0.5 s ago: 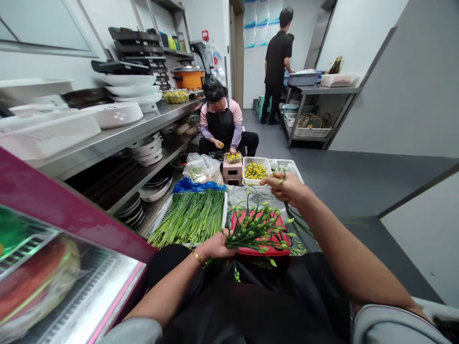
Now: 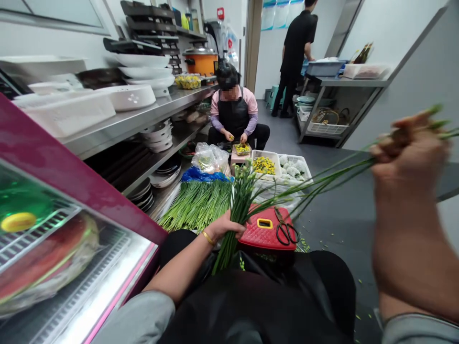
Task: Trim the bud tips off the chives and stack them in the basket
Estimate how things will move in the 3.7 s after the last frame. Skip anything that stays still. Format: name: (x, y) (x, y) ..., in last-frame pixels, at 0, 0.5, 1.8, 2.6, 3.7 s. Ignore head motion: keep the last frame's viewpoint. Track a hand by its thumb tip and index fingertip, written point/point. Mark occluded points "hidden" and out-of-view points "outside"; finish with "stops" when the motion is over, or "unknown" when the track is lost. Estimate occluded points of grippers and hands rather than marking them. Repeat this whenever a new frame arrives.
bunch of budded chives: (237, 216) (232, 207) (233, 210) (236, 216) (233, 206)
handful of budded chive stalks: (341, 172) (356, 187) (360, 184) (280, 208) (349, 183)
left hand: (246, 231)/(249, 225) (245, 218)/(241, 215) (246, 218)/(239, 217) (244, 231)/(242, 226) (242, 219)/(238, 215)
right hand: (407, 117)/(405, 136) (368, 139)/(361, 154) (436, 137)/(400, 153) (263, 177)/(261, 177) (367, 142)/(354, 152)

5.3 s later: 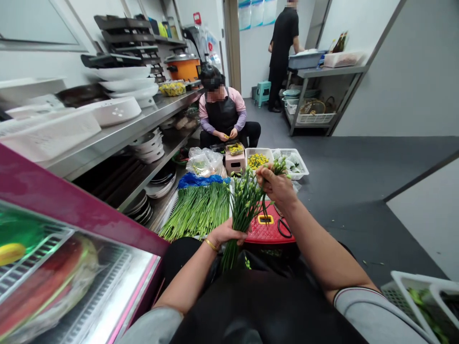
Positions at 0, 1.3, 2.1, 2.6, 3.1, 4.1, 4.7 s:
bunch of budded chives: (241, 218) (230, 211) (237, 220) (234, 215) (222, 208) (232, 211) (237, 213)
handful of budded chive stalks: (268, 189) (320, 183) (277, 205) (289, 173) (355, 150) (350, 157) (266, 194)
left hand: (248, 238)/(248, 232) (239, 228)/(237, 225) (244, 240)/(243, 236) (242, 235)/(242, 231) (232, 215)/(230, 215) (242, 225)/(238, 225) (249, 225)/(241, 226)
right hand: (261, 169)/(257, 174) (287, 152)/(291, 155) (255, 183)/(260, 184) (313, 125)/(321, 137) (383, 101)/(362, 120) (414, 78)/(387, 110) (251, 170)/(261, 175)

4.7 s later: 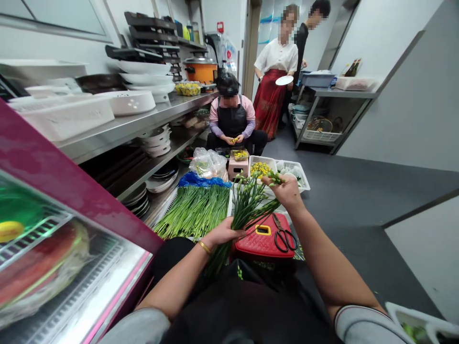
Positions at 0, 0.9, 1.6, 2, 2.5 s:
handful of budded chive stalks: (271, 204) (347, 185) (270, 212) (274, 214) (274, 215)
right hand: (260, 179)/(268, 186) (396, 114)/(363, 126) (255, 181)/(264, 185) (253, 186)/(260, 186) (261, 183)/(265, 187)

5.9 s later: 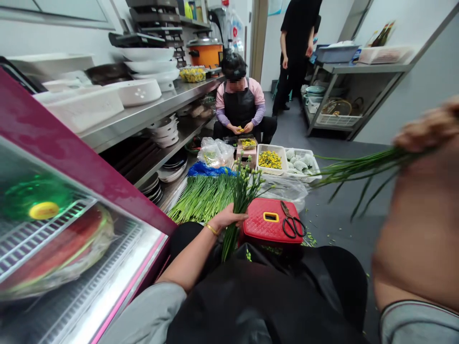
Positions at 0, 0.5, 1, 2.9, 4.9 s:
bunch of budded chives: (238, 207) (245, 209) (238, 208) (238, 212) (229, 194)
handful of budded chive stalks: (377, 162) (282, 192) (382, 171) (402, 143) (376, 162)
left hand: (250, 218)/(242, 219) (258, 223)/(249, 222) (243, 223)/(238, 223) (241, 230)/(237, 227) (242, 199)/(237, 201)
right hand: (442, 105)/(399, 130) (291, 149)/(298, 155) (418, 118)/(377, 132) outside/(436, 89) outside/(425, 97)

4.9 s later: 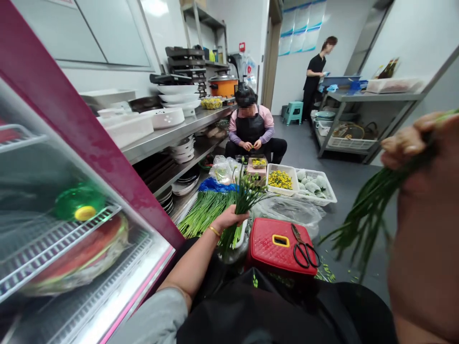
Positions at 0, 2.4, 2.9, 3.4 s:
bunch of budded chives: (239, 210) (261, 212) (246, 215) (247, 203)
handful of budded chive stalks: (380, 189) (280, 226) (295, 229) (317, 234)
left hand: (252, 217)/(246, 218) (258, 225)/(259, 220) (257, 223)/(250, 223) (258, 207)/(256, 207)
right hand: (441, 124)/(417, 134) (287, 184)/(289, 187) unknown

